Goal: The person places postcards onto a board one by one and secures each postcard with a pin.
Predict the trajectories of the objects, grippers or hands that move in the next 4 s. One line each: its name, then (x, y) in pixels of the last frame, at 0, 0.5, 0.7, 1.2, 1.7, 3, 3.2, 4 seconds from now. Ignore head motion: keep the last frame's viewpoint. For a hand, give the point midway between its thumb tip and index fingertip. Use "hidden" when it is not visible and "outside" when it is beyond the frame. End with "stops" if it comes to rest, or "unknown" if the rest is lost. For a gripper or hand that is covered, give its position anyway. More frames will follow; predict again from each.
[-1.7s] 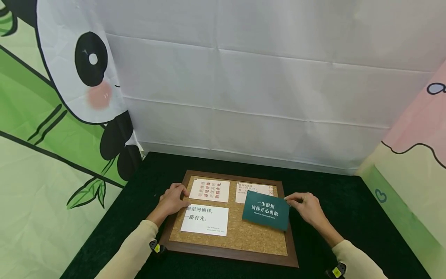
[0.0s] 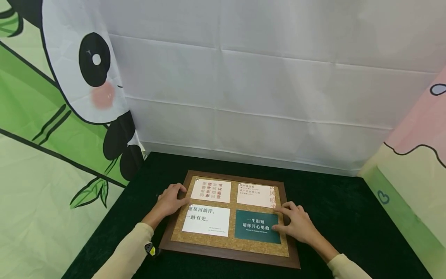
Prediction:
small push pin: hidden hidden (156, 195) hidden hidden (232, 201) (236, 207) (237, 211)
left hand: (180, 194) (151, 192) (150, 194) (151, 195) (158, 190) (222, 199) (226, 205) (230, 209)
right hand: (266, 217) (264, 225) (264, 225) unknown

